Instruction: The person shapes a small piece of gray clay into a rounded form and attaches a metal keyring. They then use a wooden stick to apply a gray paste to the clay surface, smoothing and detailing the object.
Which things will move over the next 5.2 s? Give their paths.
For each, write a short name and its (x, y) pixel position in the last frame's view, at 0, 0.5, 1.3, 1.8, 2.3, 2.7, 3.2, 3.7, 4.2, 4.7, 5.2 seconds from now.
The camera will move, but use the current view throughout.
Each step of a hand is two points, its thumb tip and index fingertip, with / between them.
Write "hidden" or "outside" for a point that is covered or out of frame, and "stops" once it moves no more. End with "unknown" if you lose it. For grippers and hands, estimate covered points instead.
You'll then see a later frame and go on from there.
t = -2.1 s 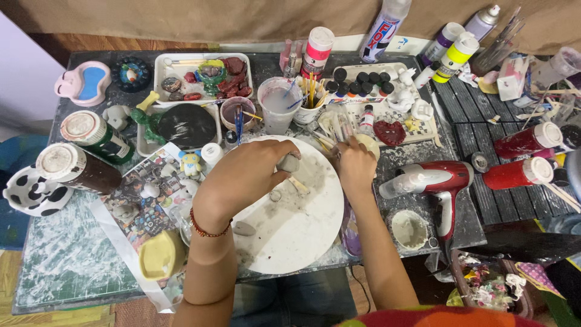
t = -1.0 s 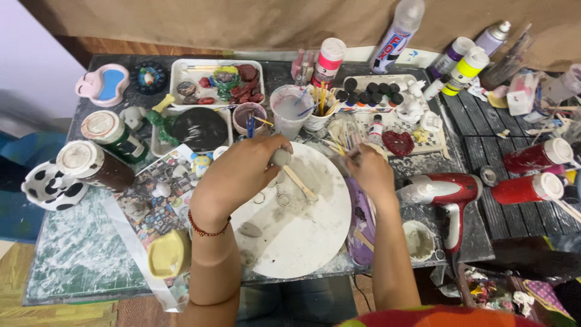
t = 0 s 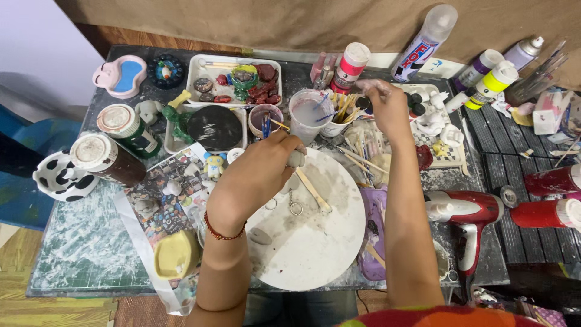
small gray clay piece: (296, 158) (295, 160) (303, 142) (330, 165) (357, 198) hidden hidden hidden hidden hidden hidden
thin wooden sculpting stick: hidden hidden (380, 95) (408, 167) (419, 196) (476, 263) (464, 262) (465, 261) (356, 240) (363, 231) (368, 238)
clear cup of gray paste: (438, 261) (438, 261) (438, 261) (438, 261) (438, 261) (438, 261) (443, 260) (437, 257) (332, 244) stops
left hand: (288, 170)/(296, 150) (290, 170)/(298, 153) (306, 159)/(307, 128) (336, 188)/(342, 145) (361, 219)/(388, 185) (404, 265)/(440, 250) (401, 266)/(420, 256) (352, 239)/(369, 232) (317, 211)/(331, 196) (310, 209)/(325, 195) (310, 211)/(327, 196)
right hand: (367, 88)/(361, 82) (366, 103)/(362, 96) (409, 94)/(414, 91) (451, 165)/(466, 125) (417, 199)/(441, 195) (487, 277)/(489, 265) (425, 276)/(468, 263) (418, 279)/(459, 246) (327, 275)/(349, 221) (368, 236)/(363, 224) (361, 243)/(362, 230)

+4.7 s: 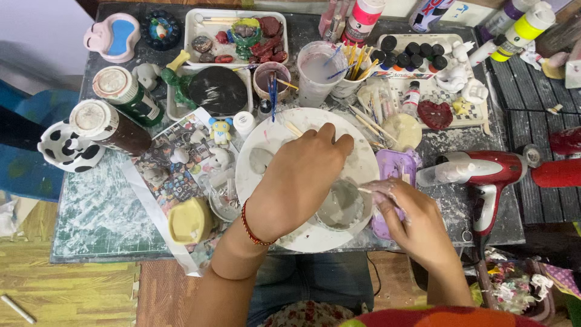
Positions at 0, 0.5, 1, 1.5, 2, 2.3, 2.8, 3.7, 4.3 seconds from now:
thin wooden sculpting stick: (372, 193) (378, 200) (370, 199) (373, 202) (367, 207) (369, 207) (369, 206) (365, 206) (362, 200)
right hand: (377, 198)/(372, 186) (370, 205)/(371, 192) (362, 207)/(361, 195) (366, 209)/(367, 197) (365, 214)/(350, 195) (364, 212)/(356, 198) (357, 210)/(355, 198) (369, 218)/(347, 189) (361, 209)/(350, 194)

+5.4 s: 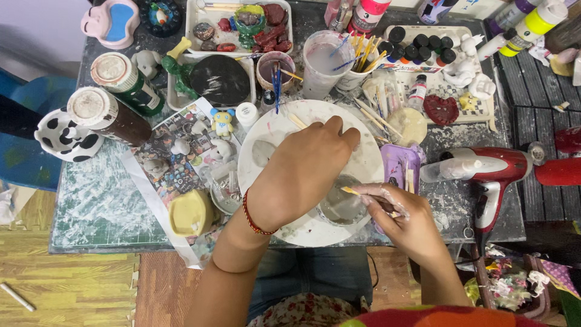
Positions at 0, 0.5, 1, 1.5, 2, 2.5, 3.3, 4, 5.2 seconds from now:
right hand: (367, 203)/(358, 187) (380, 213)/(356, 177) (370, 202)/(358, 184) (360, 202)/(355, 190) (369, 206)/(356, 182) (360, 205)/(354, 192) (370, 200)/(357, 184) (368, 204)/(357, 191) (364, 204)/(354, 193)

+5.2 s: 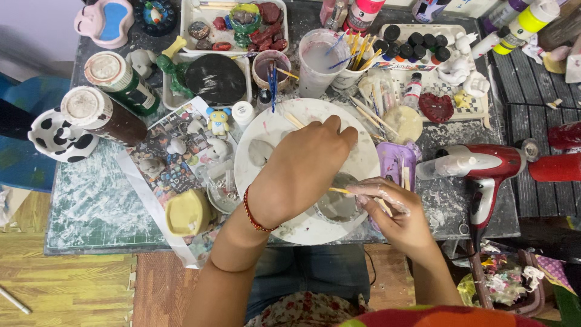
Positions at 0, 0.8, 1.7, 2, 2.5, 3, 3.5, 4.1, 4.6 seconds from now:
right hand: (361, 201)/(351, 190) (353, 204)/(362, 199) (358, 198)/(361, 193) (365, 195)/(354, 177) (365, 198)/(355, 185) (356, 197)/(356, 191) (369, 199)/(355, 177) (358, 201)/(360, 195) (359, 201)/(353, 191)

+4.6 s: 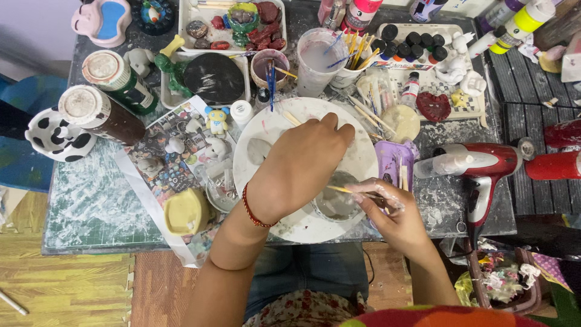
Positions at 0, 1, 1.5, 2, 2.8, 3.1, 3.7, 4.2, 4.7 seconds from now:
thin wooden sculpting stick: (354, 193) (379, 192) (374, 185) (363, 194) (359, 194) (360, 199) (359, 195) (361, 198) (390, 192)
right hand: (358, 201)/(351, 190) (388, 198)/(382, 193) (377, 201)/(363, 181) (363, 202)/(356, 187) (363, 202)/(351, 187) (357, 204)/(351, 192) (361, 200)/(349, 189) (355, 204)/(350, 193) (386, 210)/(373, 201)

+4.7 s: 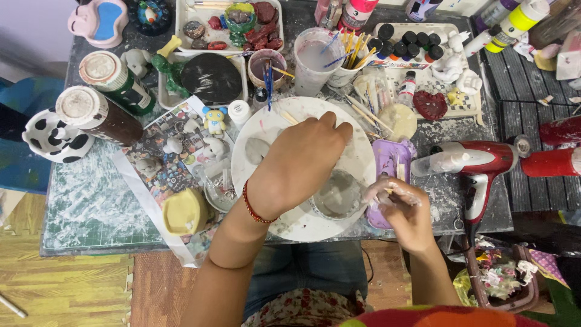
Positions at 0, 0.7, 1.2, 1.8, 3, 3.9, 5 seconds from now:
small gray clay piece: hidden hidden hidden hidden hidden (352, 147) (391, 137)
thin wooden sculpting stick: (389, 191) (390, 173) (390, 167) (364, 196) (371, 193) (362, 203) (575, 152)
left hand: (325, 153)/(333, 142) (323, 151)/(332, 141) (324, 151)/(331, 142) (324, 152)/(333, 142) (325, 153)/(334, 141) (332, 153)/(346, 140) (383, 169)/(409, 121)
right hand: (385, 209)/(372, 200) (378, 172)/(374, 165) (393, 181)/(387, 167) (362, 203)/(361, 195) (361, 201)/(370, 193) (350, 210)/(347, 199) (538, 152)/(464, 156)

